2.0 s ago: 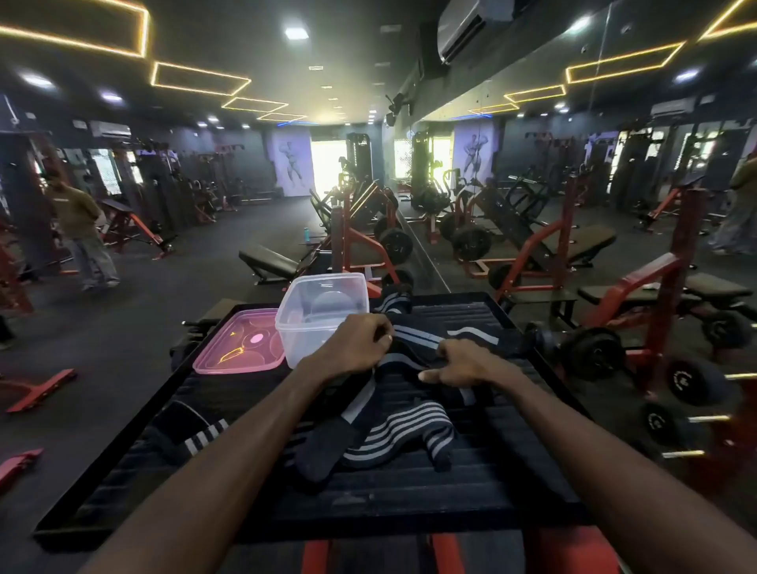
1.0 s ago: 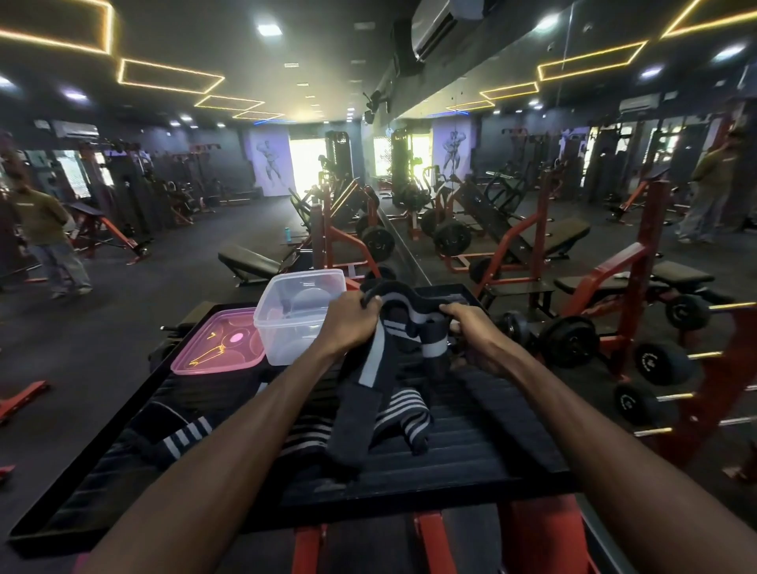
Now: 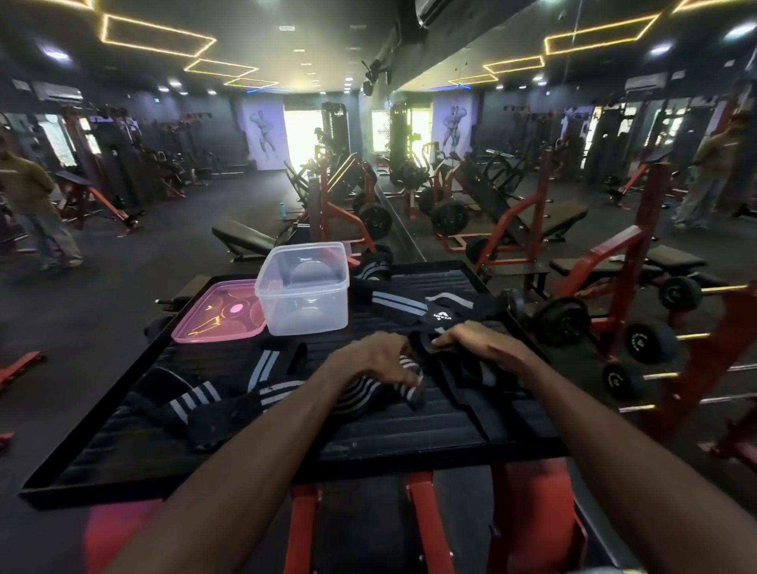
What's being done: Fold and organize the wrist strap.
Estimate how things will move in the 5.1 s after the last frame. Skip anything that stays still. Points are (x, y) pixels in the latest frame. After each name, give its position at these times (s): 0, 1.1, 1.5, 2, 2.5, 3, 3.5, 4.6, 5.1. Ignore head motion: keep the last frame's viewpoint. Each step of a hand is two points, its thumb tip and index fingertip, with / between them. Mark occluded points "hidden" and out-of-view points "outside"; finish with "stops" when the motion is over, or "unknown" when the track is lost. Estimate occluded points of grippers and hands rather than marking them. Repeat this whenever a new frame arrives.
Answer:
black wrist strap with one grey stripe: (471, 376) (448, 354) stops
black wrist strap with one grey stripe: (455, 301) (455, 301) (455, 301) (455, 301) (455, 301) (455, 301) (455, 301) (438, 294) (437, 296)
black wrist strap with two grey stripes: (264, 368) (301, 363) (263, 358) (323, 342) (324, 344) (363, 335) (341, 325) stops
black two-stripe wrist strap with white logo: (400, 304) (400, 304) (400, 304) (400, 304) (400, 304) (400, 304) (400, 304) (398, 300) (416, 309)
black wrist strap with four white stripes: (361, 391) (255, 381) (238, 382) (267, 411) (267, 413) (252, 409) (266, 423) hidden hidden
black wrist strap with four white stripes: (189, 400) (200, 403) (199, 403) (209, 409) (162, 400) (147, 390) (173, 393) stops
left hand: (420, 383)/(407, 359) (232, 306)/(257, 301) (186, 320)/(195, 316) (194, 344)/(190, 351) (267, 375)/(243, 361) (242, 392)/(226, 370) (320, 399)/(310, 390) (379, 310)/(372, 304) (416, 317)/(413, 292)
right hand: (435, 340)/(437, 350) (308, 341)/(304, 339) (285, 345)/(280, 349) (343, 315)/(342, 315) (329, 321)/(319, 318) (363, 315)/(343, 301) (348, 305)/(344, 295) (445, 289)/(447, 282) (438, 301)/(451, 298)

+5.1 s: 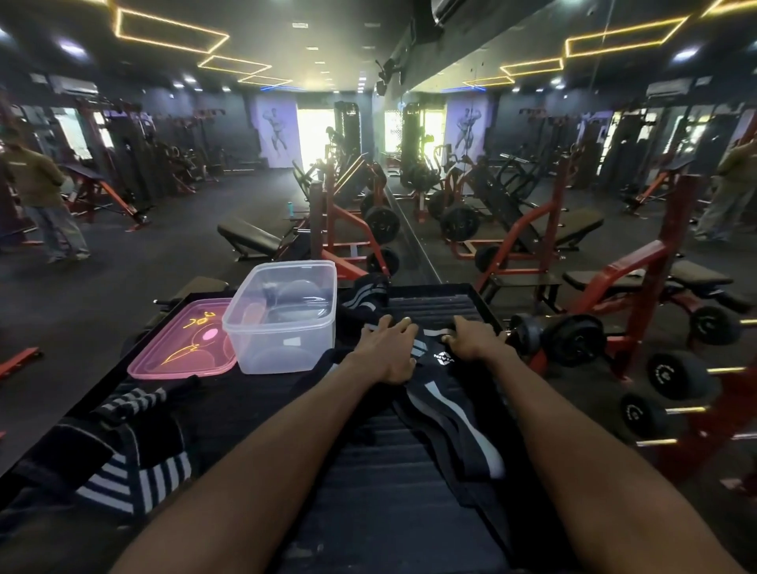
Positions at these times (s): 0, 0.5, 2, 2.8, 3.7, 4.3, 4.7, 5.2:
black wrist strap with one grey stripe: (455, 428) (455, 428) (455, 428) (455, 428) (455, 428) (455, 428) (455, 428) (443, 446)
black wrist strap with one grey stripe: (440, 331) (426, 322) hidden (490, 419) stops
black wrist strap with two grey stripes: (325, 369) (325, 369) (325, 369) (300, 441) (249, 490) (224, 490) (214, 512) (211, 436)
black two-stripe wrist strap with white logo: (414, 347) (414, 355) (308, 384) (328, 475) (290, 481) (254, 502) (254, 506) (242, 433)
black wrist strap with four white stripes: hidden hidden outside outside outside outside (91, 569) (120, 558)
left hand: (412, 361)/(412, 328) (412, 368)/(422, 323) (346, 330)/(325, 346) (304, 347)/(306, 375) (247, 391)/(238, 415) (188, 391)/(174, 435) (286, 344)/(275, 350) (433, 373)/(409, 392)
right hand: (441, 337)/(456, 333) (435, 352)/(459, 330) (352, 310)/(345, 353) (302, 374)/(314, 376) (253, 428)/(263, 412) (204, 444)/(224, 416) (308, 364)/(310, 375) (432, 370)/(470, 359)

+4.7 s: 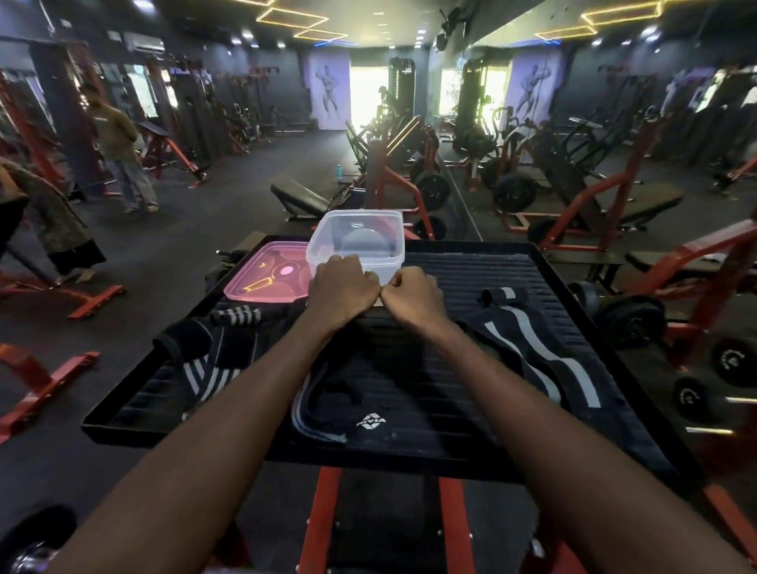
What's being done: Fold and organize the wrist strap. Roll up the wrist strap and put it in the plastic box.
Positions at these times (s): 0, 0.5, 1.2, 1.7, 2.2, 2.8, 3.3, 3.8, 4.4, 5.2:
black wrist strap with one grey stripe: (520, 361) (522, 367) (415, 346) (414, 354) (417, 362) stops
black wrist strap with one grey stripe: (554, 355) (555, 357) (456, 358) (533, 320) (463, 365) (459, 364) (459, 369) (459, 368) (461, 367) (473, 362)
black wrist strap with two grey stripes: (310, 396) (306, 337) stops
black two-stripe wrist strap with white logo: (352, 385) (342, 330) stops
left hand: (367, 273)/(354, 280) (499, 310)/(472, 329) (396, 312)/(403, 302) (393, 314)/(397, 303) (447, 275)/(435, 291) (468, 286)/(445, 278) (457, 278)/(456, 283) (459, 286)/(460, 282) stops
right hand: (388, 290)/(389, 300) (495, 311)/(530, 308) (483, 321)/(485, 314) (553, 290)/(557, 280) (462, 307)/(453, 297) (472, 288)/(470, 281) (465, 277)/(460, 292) (466, 289)/(465, 287) (467, 293)/(468, 287) (467, 286)/(464, 290)

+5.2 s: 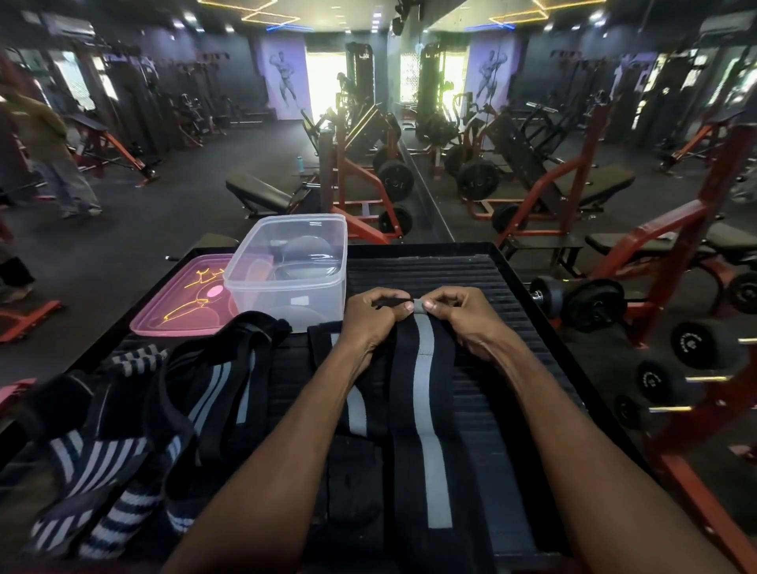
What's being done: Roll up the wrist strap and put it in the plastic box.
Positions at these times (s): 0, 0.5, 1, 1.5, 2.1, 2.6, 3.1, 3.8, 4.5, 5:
black wrist strap with one grey stripe: (425, 408) (433, 403) (435, 399) (436, 390) (427, 385) (442, 373) (438, 372) (438, 354) (429, 340) (429, 332)
right hand: (420, 304)/(417, 308) (425, 301)/(419, 305) (422, 287)/(417, 306) (428, 286)/(429, 290) (424, 287)/(420, 299) (426, 293)/(423, 292) (423, 302)/(421, 301) (427, 303)/(424, 297) (426, 306)/(422, 288) (426, 307)/(423, 291)

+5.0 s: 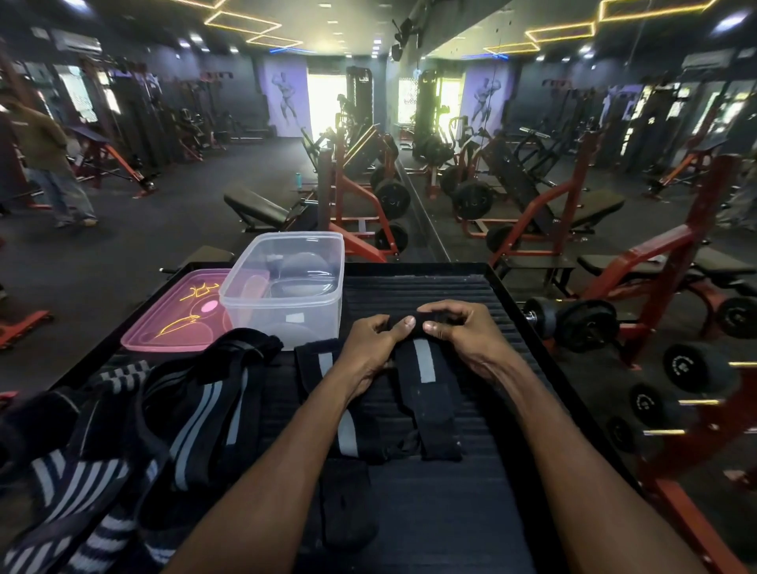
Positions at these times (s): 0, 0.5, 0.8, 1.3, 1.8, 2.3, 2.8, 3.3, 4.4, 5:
black wrist strap with one grey stripe: (425, 353) (423, 345) (418, 333) (415, 328) (416, 326) (416, 328) (417, 320) (422, 320) (470, 318) (470, 318)
left hand: (415, 318)/(413, 320) (417, 321)/(414, 322) (415, 337)/(415, 317) (413, 335)/(413, 312) (411, 339)/(416, 310) (412, 336)/(411, 311) (411, 336)/(393, 304) (412, 332)/(386, 300) (372, 309)/(382, 308) (361, 345)/(363, 330)
right hand: (422, 328)/(419, 312) (422, 324)/(419, 313) (425, 323)/(421, 321) (423, 320)/(420, 316) (426, 314)/(421, 319) (422, 328)/(425, 314) (419, 341)/(421, 317) (415, 340)/(419, 320) (470, 283)/(484, 279) (356, 376)/(361, 367)

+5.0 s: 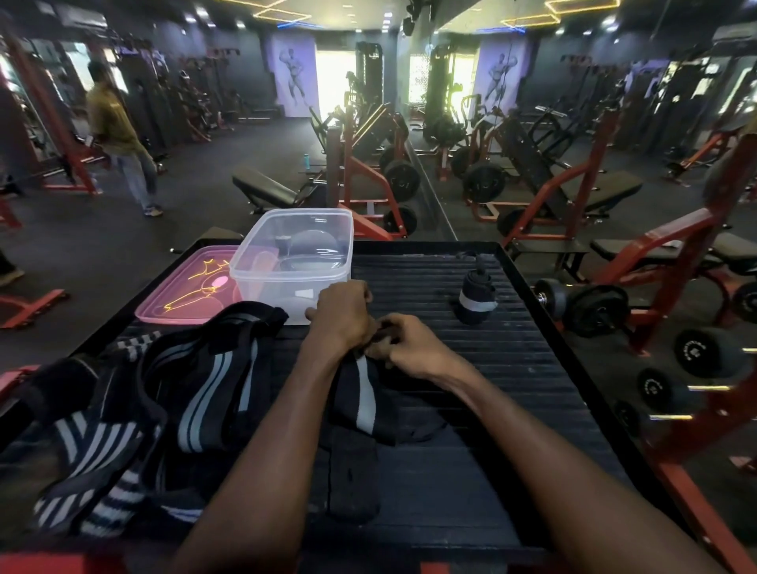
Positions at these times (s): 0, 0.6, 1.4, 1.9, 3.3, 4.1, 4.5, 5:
black wrist strap with one grey stripe: (363, 391) (425, 340) (418, 341) (396, 381) (401, 395) stops
left hand: (369, 320)/(371, 305) (391, 324)/(409, 288) (394, 294)/(399, 295) (394, 316)/(404, 328) (402, 287)/(405, 297) (409, 302)/(411, 301) (407, 306)/(411, 301) (404, 300)/(406, 302)
right hand: (363, 350)/(368, 342) (426, 299)/(415, 304) (423, 282)/(431, 271) (422, 286)/(429, 253) (419, 300)/(420, 299) (424, 305)/(423, 298) (423, 300)/(418, 298) (421, 304)/(415, 300)

